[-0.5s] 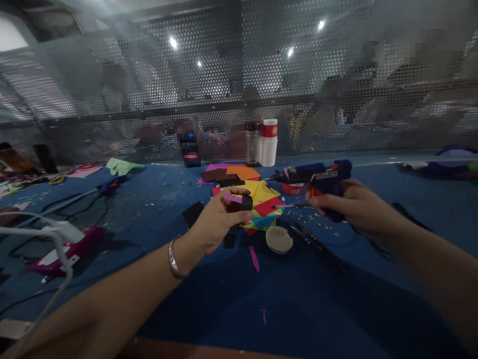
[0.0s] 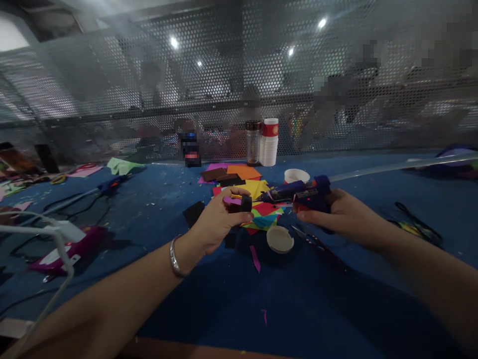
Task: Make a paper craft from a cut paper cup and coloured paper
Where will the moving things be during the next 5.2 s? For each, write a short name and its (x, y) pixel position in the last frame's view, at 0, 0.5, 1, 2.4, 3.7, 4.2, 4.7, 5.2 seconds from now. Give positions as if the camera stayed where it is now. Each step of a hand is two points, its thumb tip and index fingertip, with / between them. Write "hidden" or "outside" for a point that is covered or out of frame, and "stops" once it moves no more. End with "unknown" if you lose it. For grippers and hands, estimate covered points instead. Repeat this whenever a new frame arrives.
dark blue hot glue gun: (305, 191) (304, 195) (302, 197) (301, 199) (348, 172) (333, 184) (325, 191) (325, 191)
small black paper piece with purple tab: (243, 203) (245, 204) (245, 204) (246, 205) (242, 194) (251, 199) stops
left hand: (257, 217)/(248, 195) (259, 218)/(251, 196) (260, 218)/(251, 197) (259, 218)/(251, 199) (252, 204)/(240, 189) (254, 206)/(249, 202) stops
right hand: (295, 213)/(296, 211) (296, 216)/(295, 215) (297, 217)/(302, 223) (297, 216)/(303, 225) (335, 168)/(341, 186) (326, 179)/(335, 199) (269, 235)/(269, 232) (252, 266)/(254, 248)

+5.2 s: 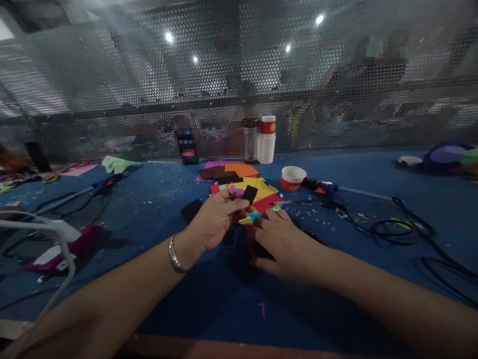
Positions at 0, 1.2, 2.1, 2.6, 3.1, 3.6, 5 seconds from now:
small black paper piece with purple tab: (249, 194) (251, 197) (262, 209) (265, 211) (266, 213) (260, 207) (273, 198)
pointed purple paper strip: (252, 253) hidden (271, 214) (279, 224) (284, 229) (267, 212) (284, 200)
left hand: (252, 202)/(244, 198) (254, 205)/(245, 197) (266, 218)/(263, 211) (269, 221)/(265, 214) (272, 224)/(266, 214) (264, 215)/(260, 210) (275, 236)/(260, 214)
right hand: (250, 262)/(252, 244) (266, 248)/(260, 252) (267, 217)/(274, 222) (267, 217)/(272, 222) (269, 219)/(277, 224) (268, 220)/(271, 221) (284, 200)/(282, 200)

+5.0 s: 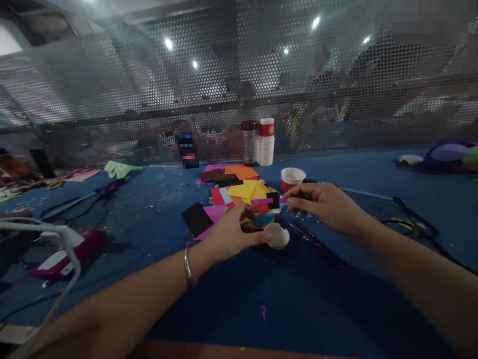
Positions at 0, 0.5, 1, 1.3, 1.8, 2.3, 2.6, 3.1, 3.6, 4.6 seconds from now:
small black paper piece with purple tab: (272, 200) (270, 205) (268, 215) (267, 220) (265, 221) (265, 221) (265, 223) (264, 223) (274, 246) (273, 247)
pointed purple paper strip: (283, 201) (281, 204) (279, 215) (278, 219) (277, 219) (277, 221) (278, 221) (280, 222) (290, 250) (290, 248)
cut white paper cup base: (276, 236) (269, 222) (267, 217) (267, 219) (265, 220) (265, 221) (265, 222) (265, 223) (275, 247) (272, 247)
left hand: (275, 238)/(259, 216) (275, 238)/(266, 215) (274, 238)/(269, 209) (273, 238)/(273, 208) (270, 239)/(271, 209) (269, 242)/(272, 210) (268, 243)/(271, 211) (267, 246)/(269, 214) (274, 269)/(279, 236) (246, 201)/(248, 191)
right hand: (283, 202)/(281, 202) (281, 204)/(280, 207) (278, 218)/(281, 216) (278, 220)/(280, 219) (277, 218)/(280, 216) (276, 221)/(281, 220) (277, 221)/(281, 220) (277, 215)/(283, 217) (281, 212)/(285, 216) (283, 210)/(285, 215)

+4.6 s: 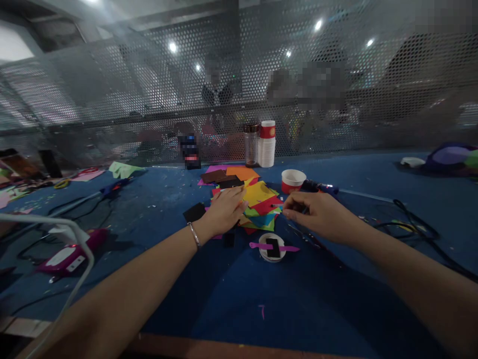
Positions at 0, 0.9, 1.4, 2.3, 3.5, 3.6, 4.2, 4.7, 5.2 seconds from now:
small black paper piece with purple tab: (273, 247) (273, 247) (273, 247) (264, 232) (267, 242) (267, 243) hidden hidden hidden
pointed purple paper strip: (289, 248) (289, 248) (289, 248) (281, 234) (285, 248) (285, 249) (286, 234) (291, 235) (293, 240)
cut white paper cup base: (272, 247) (272, 247) (272, 247) (264, 232) (268, 242) (268, 243) (266, 238) hidden hidden
yellow paper sheet: (252, 187) (262, 197) (280, 191) (285, 192) (282, 202) (281, 203) (281, 209) (277, 215) (272, 223)
yellow paper sheet: (259, 194) (252, 194) (247, 194) (253, 192) stops
left hand: (247, 201)/(249, 192) (249, 197)/(246, 185) (241, 198)/(236, 194) (268, 253)/(262, 226) (267, 261)/(268, 237) (267, 261)/(269, 237) (270, 251)/(272, 218) (264, 248)/(278, 213) (274, 230)/(275, 214)
right hand: (283, 211)/(286, 215) (283, 188)/(282, 204) (288, 187)/(299, 197) (291, 187)/(300, 194) (287, 195)/(296, 203) (287, 197)/(295, 204) (287, 196)/(293, 203) (284, 202)/(291, 209) (279, 212)/(285, 215)

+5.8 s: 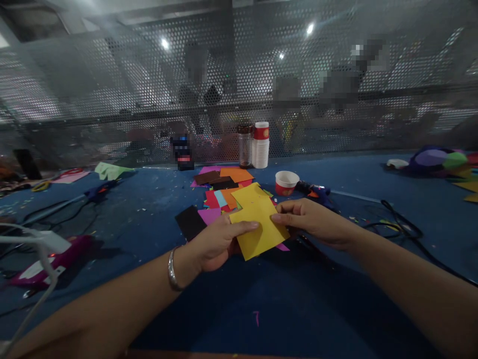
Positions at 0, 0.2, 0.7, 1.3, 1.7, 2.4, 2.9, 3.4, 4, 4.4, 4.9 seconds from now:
pointed purple paper strip: (283, 247) (277, 242) (260, 230) (258, 229) (257, 228) hidden hidden hidden hidden hidden (280, 234)
cut white paper cup base: hidden hidden hidden hidden hidden (252, 243) (254, 244) (256, 247) (265, 248) (268, 247) (268, 246)
yellow paper sheet: (259, 228) (256, 225) (245, 213) (266, 241) (265, 257) (266, 265) stops
left hand: (264, 224)/(265, 214) (259, 217)/(259, 214) (244, 208)/(247, 207) (243, 238)/(265, 235) (233, 282)/(267, 248) (247, 231)/(257, 223) (255, 259)/(257, 234) (254, 260)/(263, 233) (261, 262)/(269, 234) (265, 261)/(272, 236) (266, 261)/(272, 240)
right hand: (268, 221)/(275, 227) (268, 217)/(275, 224) (282, 213)/(288, 220) (285, 206)/(288, 212) (287, 204)/(291, 211) (294, 197)/(296, 203) (278, 251)/(273, 253) (281, 255)/(278, 260) (284, 243)/(283, 247) (286, 239)/(286, 245) (283, 236)/(281, 239)

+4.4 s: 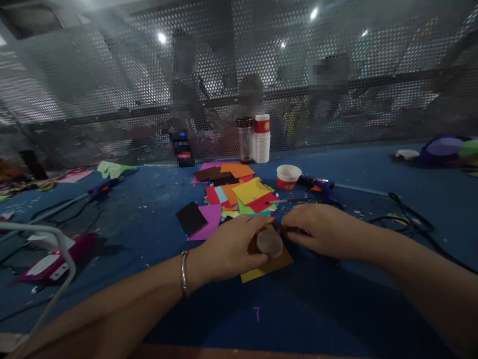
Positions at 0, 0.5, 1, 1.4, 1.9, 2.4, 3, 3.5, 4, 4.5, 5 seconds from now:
cut white paper cup base: (269, 243) (269, 242) (269, 242) (269, 242) (269, 243) (269, 244) (269, 244) (270, 245) (270, 243) (269, 242) (264, 231)
left hand: (266, 257)/(273, 232) (266, 257)/(273, 236) (266, 257)/(273, 230) (271, 259)/(274, 236) (265, 248)/(271, 235) (266, 249)/(270, 241) (267, 248)/(270, 242) (266, 248)/(268, 247) (272, 256)/(269, 241) (274, 260)/(266, 243) (274, 236)/(271, 225)
right hand: (287, 234)/(287, 241) (285, 232)/(282, 234) (284, 232)/(281, 233) (287, 228)/(281, 229) (285, 226)/(277, 228) (285, 230)/(279, 232) stops

